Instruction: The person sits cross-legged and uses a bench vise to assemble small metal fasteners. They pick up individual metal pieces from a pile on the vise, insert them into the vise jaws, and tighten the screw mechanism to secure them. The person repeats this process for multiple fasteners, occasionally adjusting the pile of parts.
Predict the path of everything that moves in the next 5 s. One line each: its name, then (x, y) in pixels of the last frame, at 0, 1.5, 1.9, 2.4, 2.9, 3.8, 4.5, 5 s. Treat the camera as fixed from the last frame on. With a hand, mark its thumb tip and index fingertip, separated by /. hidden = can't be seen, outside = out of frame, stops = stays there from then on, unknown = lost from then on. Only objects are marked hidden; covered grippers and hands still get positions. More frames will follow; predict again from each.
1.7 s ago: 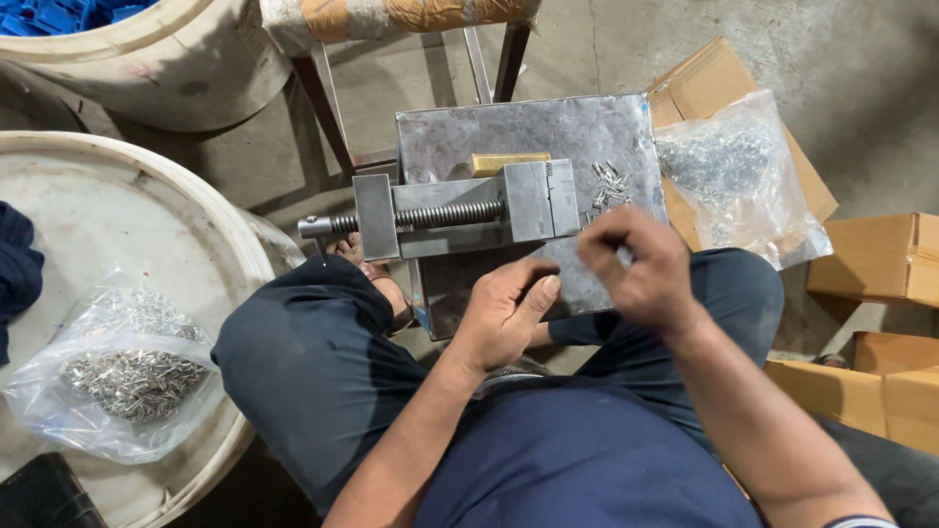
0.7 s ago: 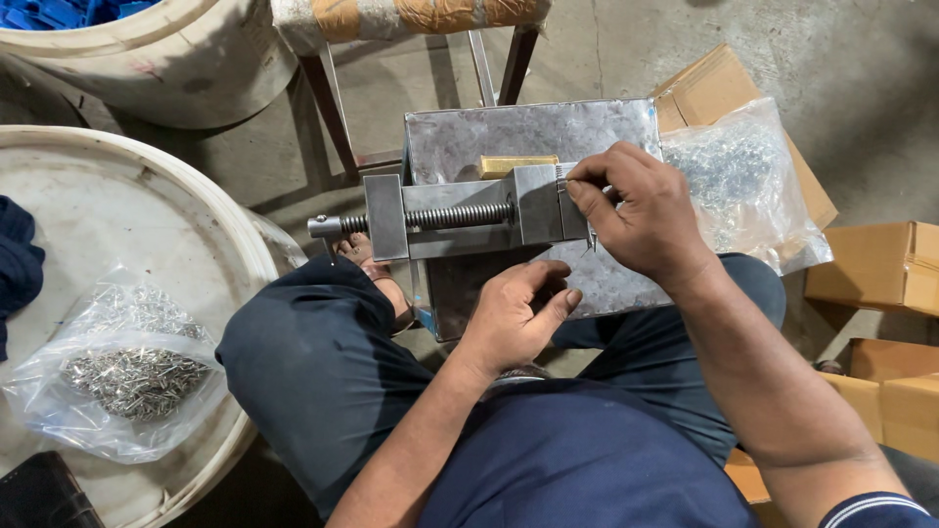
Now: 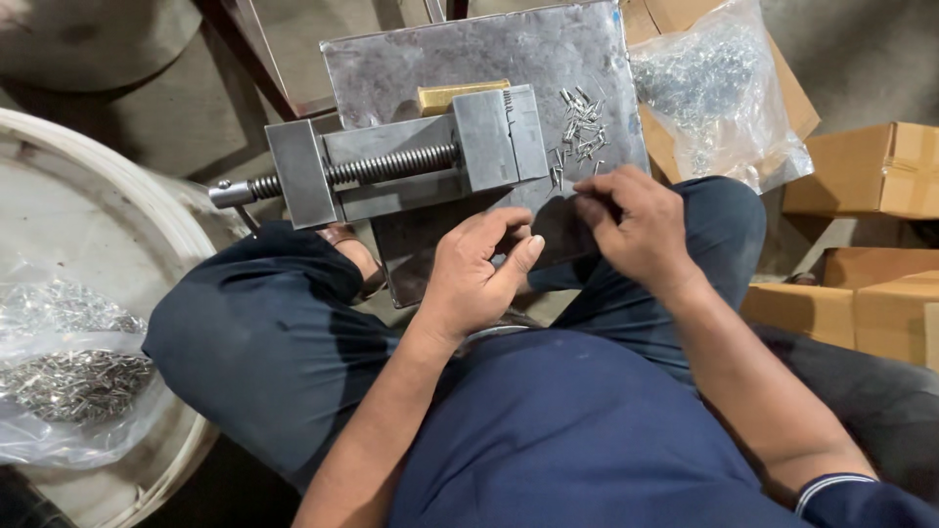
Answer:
small metal pin: (574, 191) (542, 225) (547, 185) (516, 106) hidden hidden hidden hidden
small metal pin: hidden hidden hidden hidden hidden (559, 191) (552, 177) (519, 105)
left hand: (537, 243)/(527, 220) (539, 239)/(536, 225) (530, 229)/(526, 201) (538, 236)/(525, 196) (533, 237)/(522, 195) (537, 241)/(526, 203) (539, 236)/(531, 212) (544, 241)/(533, 211)
right hand: (581, 196)/(580, 180) (555, 225)/(554, 215) (552, 188)/(560, 176) (528, 109)/(527, 95) (587, 148)/(586, 134) (560, 194)/(570, 184) (560, 186)/(565, 177) (529, 111)/(536, 101)

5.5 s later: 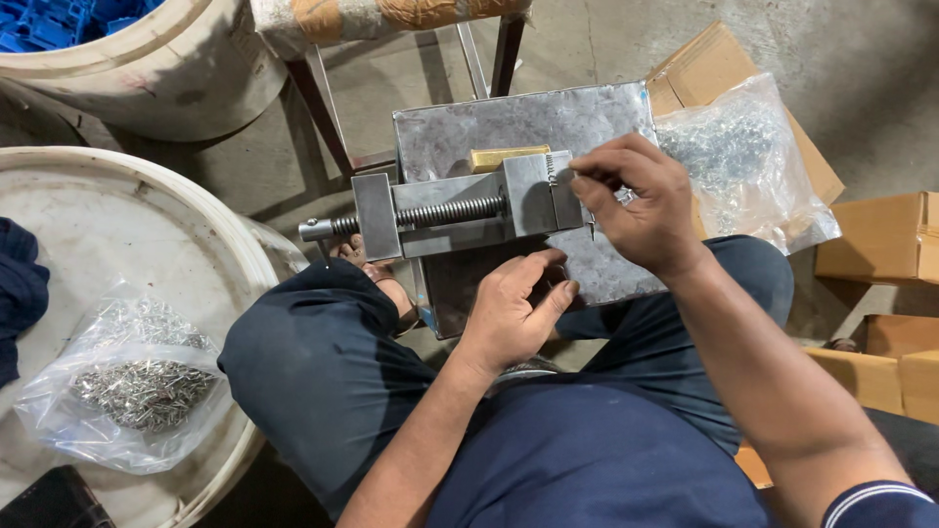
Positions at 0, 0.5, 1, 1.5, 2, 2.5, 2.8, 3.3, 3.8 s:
small metal pin: hidden (592, 224) (587, 224) (593, 228) (574, 269) (576, 173) (556, 171) (547, 187) (547, 187)
right hand: (580, 182)/(580, 168) (606, 245)/(608, 226) (595, 235)/(599, 218) (599, 234)/(609, 224) (582, 270)/(588, 263) (585, 182)/(590, 173) (566, 175)/(571, 167) (597, 187)/(598, 171) (571, 209)/(570, 185)

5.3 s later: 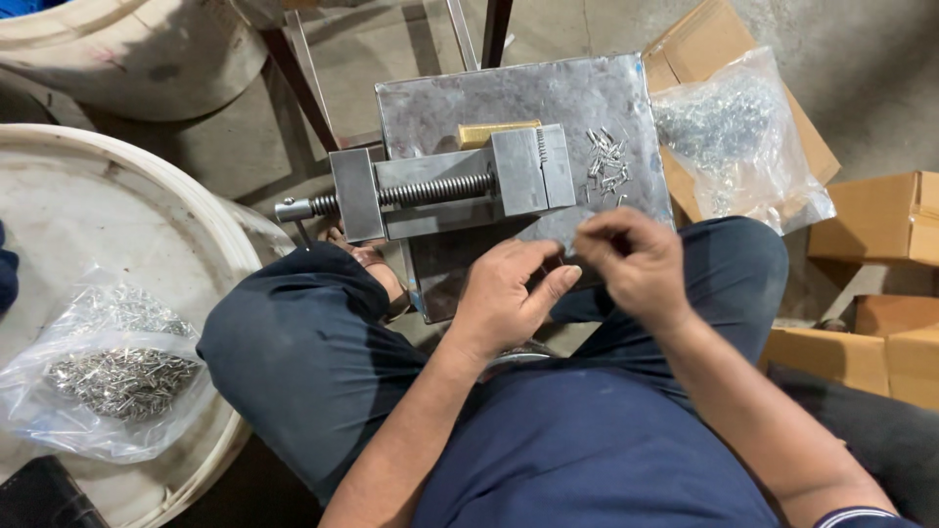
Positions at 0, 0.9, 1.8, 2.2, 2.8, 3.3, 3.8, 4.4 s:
small metal pin: (575, 238) (548, 157) (546, 158) (545, 155) hidden hidden hidden hidden
small metal pin: hidden hidden hidden hidden hidden (590, 192) (594, 213) (570, 247)
left hand: (571, 273)/(559, 251) (566, 267)/(556, 238) (566, 269)/(560, 233) (564, 269)/(559, 232) (565, 271)/(556, 238) (566, 274)/(558, 245) (570, 271)/(557, 239) (561, 261)/(561, 255)
right hand: (583, 240)/(586, 230) (560, 160)/(562, 150) (540, 212)/(545, 172) (535, 210)/(540, 166) (575, 203)/(585, 162) (596, 209)/(600, 181) (594, 221)/(598, 209) (584, 254)/(583, 242)

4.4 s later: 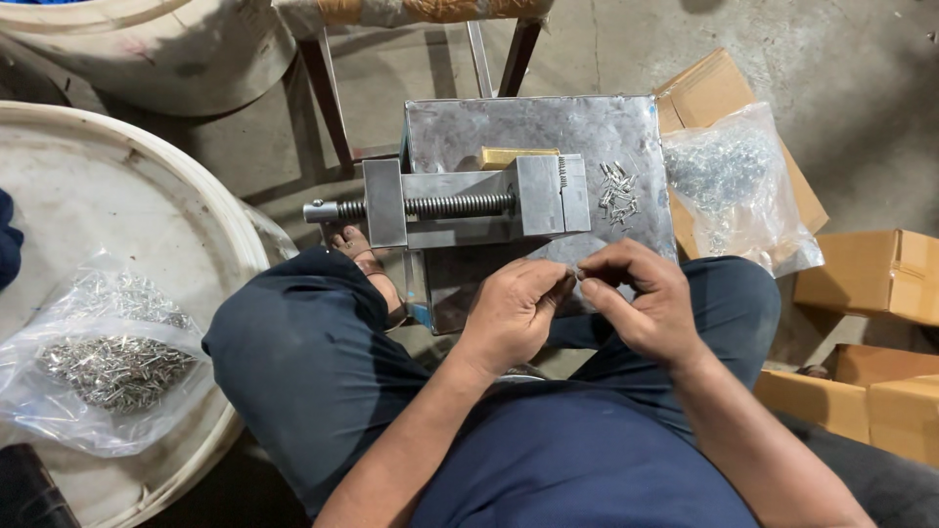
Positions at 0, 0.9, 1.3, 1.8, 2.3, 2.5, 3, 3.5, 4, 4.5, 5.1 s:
small metal pin: (577, 273) (565, 187) hidden hidden hidden hidden hidden hidden hidden hidden hidden
small metal pin: hidden hidden hidden (642, 237) (614, 252) (580, 279) (590, 230) (569, 187) hidden hidden hidden
left hand: (567, 286)/(567, 280) (574, 292)/(566, 255) (572, 292)/(564, 256) (574, 298)/(566, 265) (580, 297)/(568, 268) (580, 294)/(575, 282) (576, 289)/(569, 263) (583, 294)/(572, 263) (580, 295)/(569, 263) (574, 298)/(567, 271) (569, 295)/(561, 272)
right hand: (589, 282)/(588, 270) (579, 192)/(576, 181) (611, 198)/(610, 181) (640, 248)/(648, 232) (615, 254)/(624, 250) (588, 275)/(599, 272) (599, 228)/(606, 224) (583, 188)/(587, 181) (625, 197)/(626, 186) (632, 239)/(638, 224) (615, 253)/(615, 245)

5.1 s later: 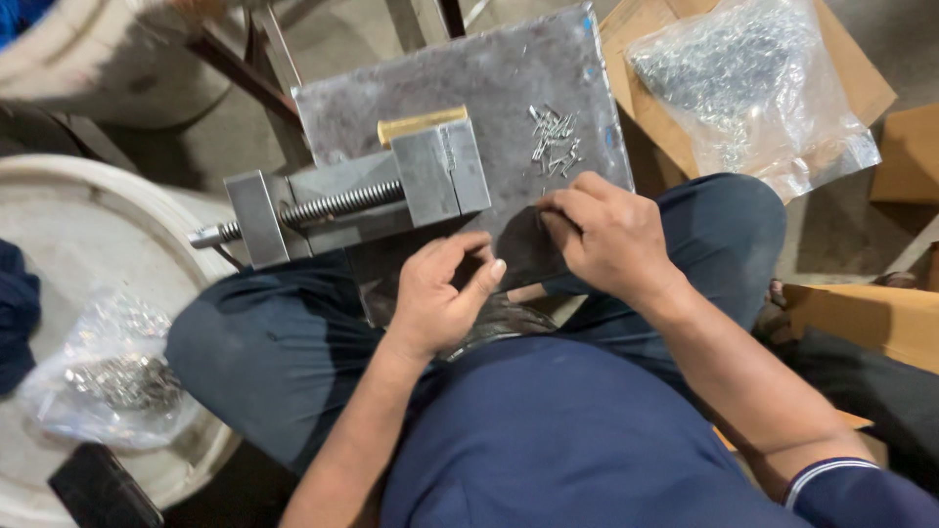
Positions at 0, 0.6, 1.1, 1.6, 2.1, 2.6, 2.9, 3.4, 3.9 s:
small metal pin: (538, 207) (545, 197) (516, 254) (502, 224) (470, 161) (473, 162) (469, 165) hidden hidden
left hand: (499, 267)/(488, 242) (508, 265)/(499, 240) (504, 264)/(502, 249) (489, 251)/(496, 239) (505, 261)/(503, 229) (508, 264)/(504, 227) (507, 264)/(504, 228) (500, 267)/(495, 234) (501, 269)/(494, 240)
right hand: (552, 209)/(550, 200) (552, 214)/(554, 206) (538, 245)/(536, 247) (503, 220)/(509, 210) (479, 158)/(482, 151) (482, 163)/(484, 157) (482, 172)/(479, 163) (564, 181)/(561, 169) (549, 217)/(548, 204)

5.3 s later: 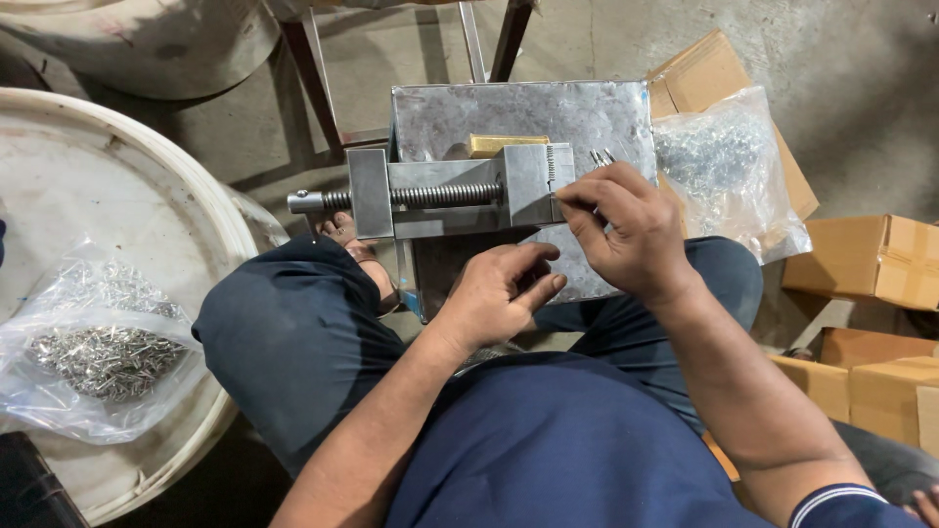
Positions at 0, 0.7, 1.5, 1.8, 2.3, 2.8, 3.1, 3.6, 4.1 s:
small metal pin: hidden hidden (608, 236) (593, 230) (565, 274) (568, 223) (556, 203) (551, 213) (545, 222)
right hand: (567, 202)/(568, 193) (632, 215)/(629, 183) (615, 240)/(618, 231) (600, 232)/(608, 229) (588, 265)/(582, 271) (574, 232)/(583, 225) (566, 207)/(573, 200) (616, 210)/(617, 201) (601, 244)/(605, 236)

